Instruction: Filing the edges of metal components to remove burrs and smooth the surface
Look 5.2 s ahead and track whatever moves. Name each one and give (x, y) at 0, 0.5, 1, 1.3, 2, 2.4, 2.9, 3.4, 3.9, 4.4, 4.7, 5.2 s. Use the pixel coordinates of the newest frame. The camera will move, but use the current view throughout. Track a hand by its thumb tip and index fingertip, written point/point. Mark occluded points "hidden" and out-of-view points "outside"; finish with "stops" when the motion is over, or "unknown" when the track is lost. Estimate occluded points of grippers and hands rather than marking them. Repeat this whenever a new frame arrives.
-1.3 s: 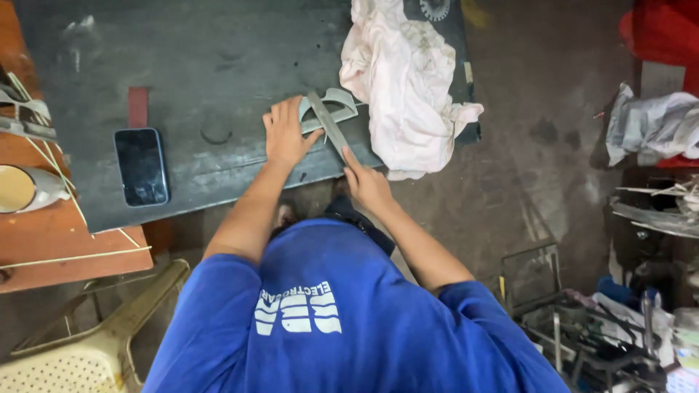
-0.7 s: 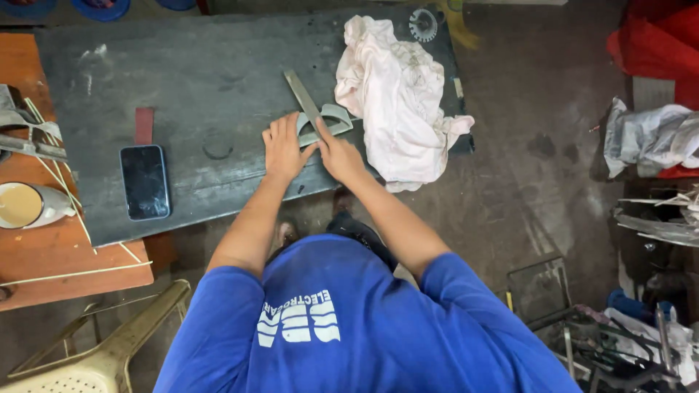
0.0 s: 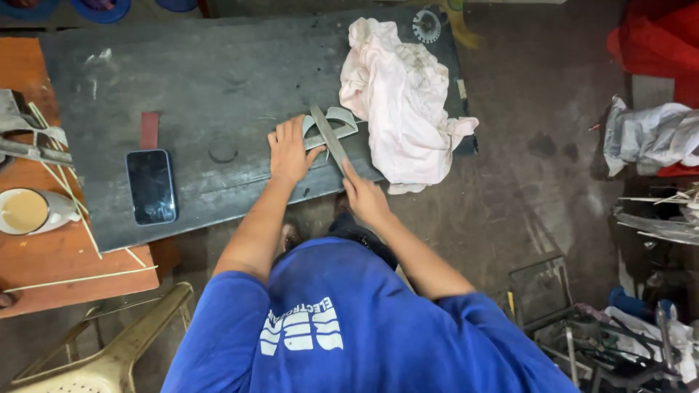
flat metal hand file: (330, 139) (332, 142) (331, 138) (315, 107) (334, 138) (323, 120) (325, 120) (326, 121) (330, 122) (325, 124) (321, 116) (317, 107)
right hand: (346, 182)/(344, 161) (346, 186)/(345, 163) (346, 182)/(344, 160) (327, 147)/(325, 124) (349, 181)/(346, 158) (334, 158)/(330, 136) (336, 159)/(334, 136) (338, 158)/(334, 136) (341, 162)/(339, 137) (337, 163)/(333, 142) (334, 151)/(330, 131) (329, 146)/(327, 123)

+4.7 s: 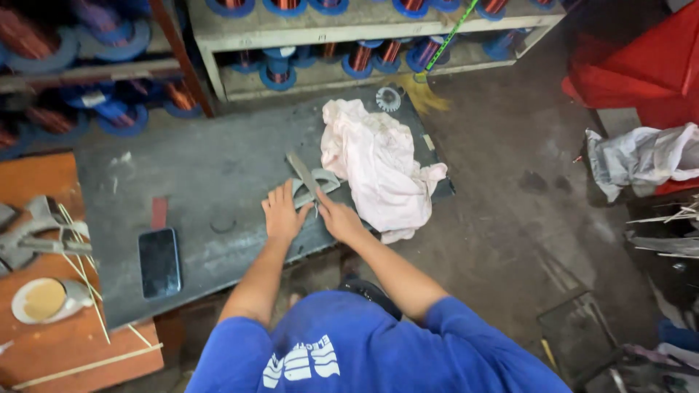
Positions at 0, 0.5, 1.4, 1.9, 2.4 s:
flat metal hand file: (307, 179) (303, 172) (317, 190) stops
right hand: (322, 207)/(317, 191) (317, 204)/(313, 185) (329, 223)/(327, 204) (330, 218)/(326, 198) (327, 220)/(326, 197)

